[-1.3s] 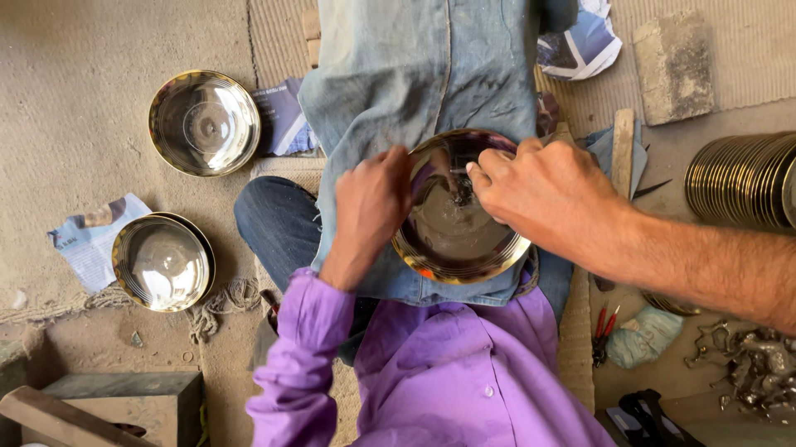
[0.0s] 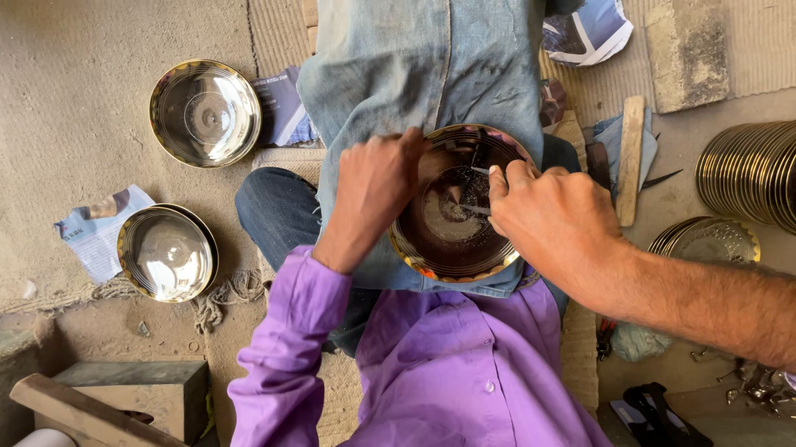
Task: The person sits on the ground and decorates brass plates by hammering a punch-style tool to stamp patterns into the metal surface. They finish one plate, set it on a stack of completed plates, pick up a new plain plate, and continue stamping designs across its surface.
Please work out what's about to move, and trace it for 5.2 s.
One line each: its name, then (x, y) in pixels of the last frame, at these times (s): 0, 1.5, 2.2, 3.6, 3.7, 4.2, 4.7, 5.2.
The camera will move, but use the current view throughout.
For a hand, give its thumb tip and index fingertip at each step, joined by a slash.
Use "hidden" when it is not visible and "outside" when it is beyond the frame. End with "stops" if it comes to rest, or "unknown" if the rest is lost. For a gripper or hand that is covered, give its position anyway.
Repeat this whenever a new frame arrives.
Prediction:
metal divider compass: (488, 192) (498, 226) (507, 223) (534, 184) (530, 181) (511, 175) (510, 175) (498, 167)
shiny brass plate: (463, 202) (207, 102) stops
shiny brass plate: (165, 255) (165, 255) (183, 242) (480, 162) (477, 162) (466, 156) (465, 156) (459, 156)
left hand: (421, 155)/(407, 152) (186, 159)/(207, 167) (212, 246)/(214, 230) (496, 234)/(489, 199) (495, 233)/(486, 193) (486, 226)/(476, 187) stops
right hand: (526, 206)/(505, 166) (471, 239)/(503, 190) (478, 235)/(510, 186) (549, 208)/(539, 168) (545, 207)/(529, 166) (533, 205)/(512, 162) (533, 206)/(511, 163) (535, 188)/(484, 157)

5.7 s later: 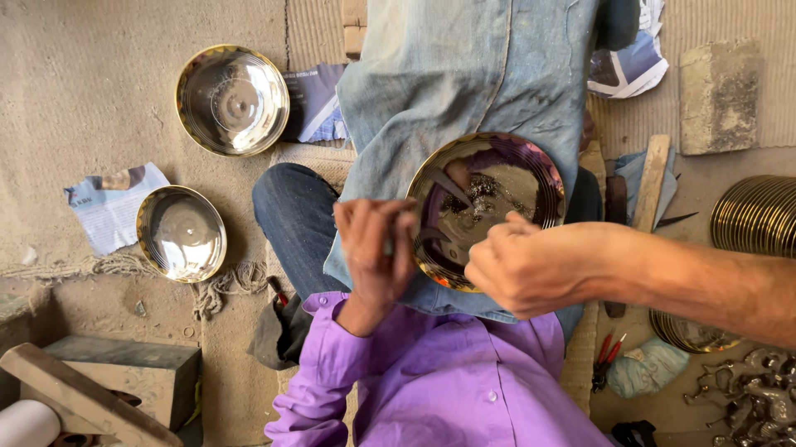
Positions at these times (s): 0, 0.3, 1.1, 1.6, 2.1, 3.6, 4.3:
metal divider compass: (479, 248) (469, 221) (483, 190) (488, 202) (497, 192) (506, 223) (567, 258)
shiny brass plate: (486, 211) (481, 208) (471, 219) (469, 215) (474, 216) (478, 227) (293, 194)
left hand: (417, 215)/(412, 202) (424, 173)/(408, 178) (415, 204)/(390, 210) (408, 249)/(397, 267) (418, 180)/(404, 184) (409, 217)/(398, 217) (269, 264)/(276, 267)
right hand: (512, 239)/(527, 245) (486, 236)/(475, 245) (535, 202)/(501, 167) (535, 209)/(502, 170) (529, 214)/(511, 174) (513, 254)/(530, 201) (537, 278)/(566, 224)

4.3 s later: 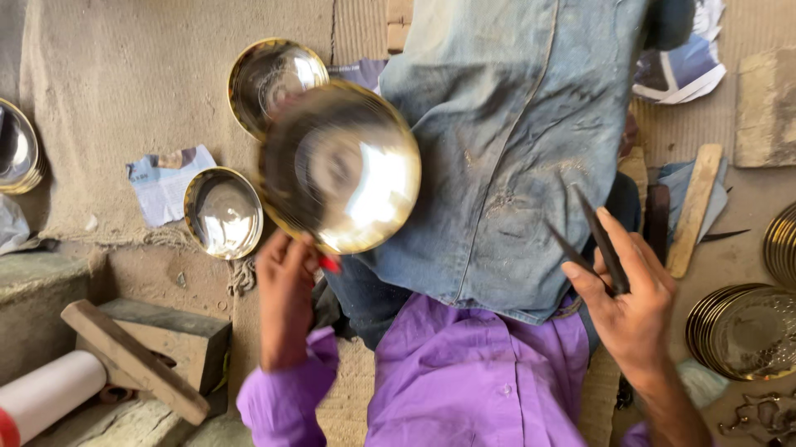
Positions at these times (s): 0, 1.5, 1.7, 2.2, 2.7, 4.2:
metal divider compass: (597, 248) (575, 253) (614, 267) (613, 277) (565, 225) (521, 202)
shiny brass plate: (340, 168) (280, 94) stops
shiny brass plate: (223, 214) (247, 199) (381, 214) (532, 212) (519, 200) (511, 212)
left hand: (310, 235)/(316, 239) (276, 245)/(278, 247) (336, 261)/(341, 265) (464, 191)/(458, 173) (533, 269)/(525, 228) (437, 187)/(433, 171)
right hand: (564, 266)/(598, 214) (551, 272)/(586, 229) (586, 289)/(625, 238) (599, 296)/(631, 249) (581, 258)/(569, 215) (543, 216)/(526, 198)

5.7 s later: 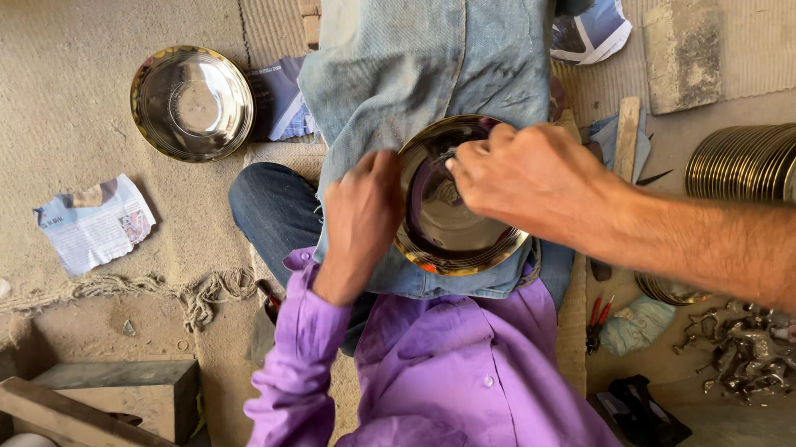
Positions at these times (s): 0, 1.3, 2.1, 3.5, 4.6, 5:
metal divider compass: (460, 159) (490, 198) (503, 194) (545, 188) (534, 173) (532, 177)
shiny brass plate: (460, 195) (466, 216) (480, 208) (481, 188) (473, 185) (472, 188)
left hand: (394, 172)/(394, 173) (399, 191)/(386, 189) (404, 215)/(396, 223) (402, 183)/(400, 186) stops
right hand: (499, 174)/(492, 160) (508, 229)/(501, 171) (490, 243)/(478, 201) (532, 181)/(519, 186) (503, 147)/(516, 169) (503, 148)/(514, 172)

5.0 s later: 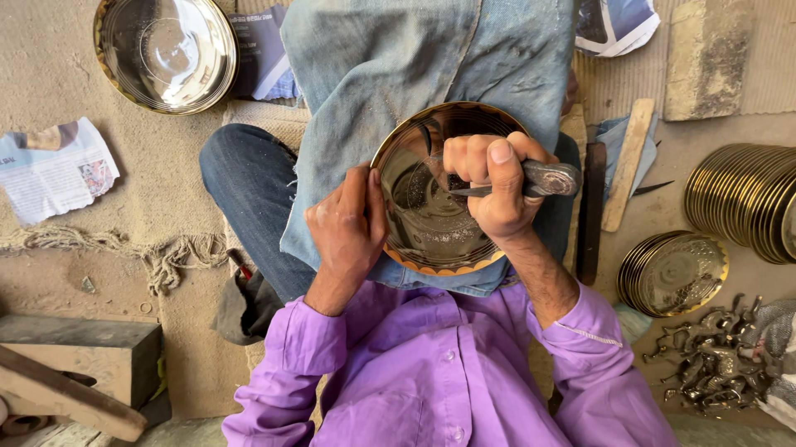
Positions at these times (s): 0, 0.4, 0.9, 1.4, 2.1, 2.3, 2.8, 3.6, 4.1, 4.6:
metal divider compass: (522, 183) (519, 182) (517, 179) (665, 216) (753, 283) (748, 295) (732, 331) (724, 315) (608, 226) (583, 228)
shiny brass plate: (453, 189) (451, 188) (447, 189) (454, 194) (406, 167) (253, 117) (100, 38) (134, 12) stops
honeycomb-patterned brass plate: (682, 274) (682, 274) (682, 274) (682, 274) (682, 274) (682, 274) (793, 224) (507, 209) (505, 200) (497, 201)
left hand: (377, 173)/(374, 173) (375, 174)/(373, 173) (373, 175)/(371, 174) (364, 179)/(363, 186) (293, 170)/(310, 176) (151, 163)/(186, 180) (82, 84)/(96, 91) (386, 242)/(374, 213) (467, 231)/(468, 215) (509, 269)/(503, 224)
right hand: (495, 146)/(504, 173) (494, 150)/(499, 170) (489, 143)/(500, 168) (737, 211)/(678, 214) outside/(780, 253) outside/(776, 260) (750, 300)/(753, 302) (782, 304)/(698, 292) (779, 259)/(669, 238) (684, 262)/(604, 241)

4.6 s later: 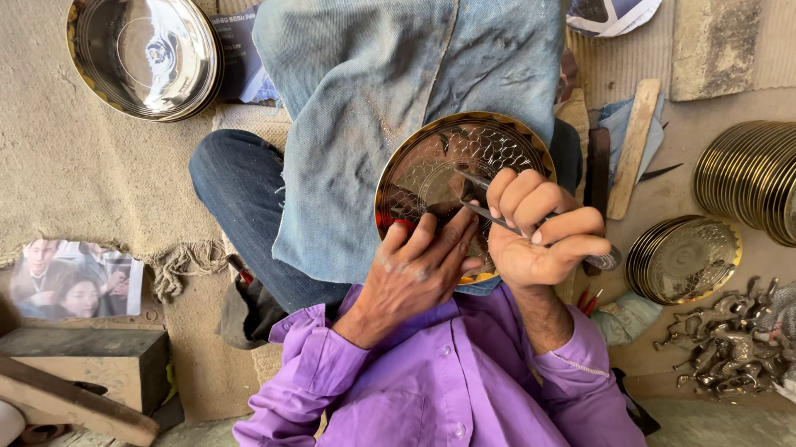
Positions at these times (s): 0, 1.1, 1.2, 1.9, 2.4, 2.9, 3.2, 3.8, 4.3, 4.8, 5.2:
metal divider compass: (529, 223) (528, 219) (530, 213) (534, 205) (537, 200) (538, 201) (538, 202) (535, 206) (542, 227) (542, 214) (542, 209)
left hand: (477, 259)/(470, 220) (475, 256)/(470, 218) (473, 254)/(471, 220) (462, 219)/(470, 173) (462, 215)/(470, 169) (464, 219)/(469, 174) (461, 220)/(469, 171) (460, 220)/(470, 174) (469, 221)/(464, 176) (469, 212)/(463, 161) (470, 212)/(463, 156)
right hand: (607, 250)/(548, 234) (568, 222)/(537, 212) (563, 206)/(537, 204) (561, 176)/(537, 190) (561, 169)/(540, 187) (561, 166)/(534, 191) (553, 168)/(534, 191) (550, 173)/(541, 186) (568, 225)/(542, 214) (543, 179)/(543, 205) (547, 172)/(538, 196)

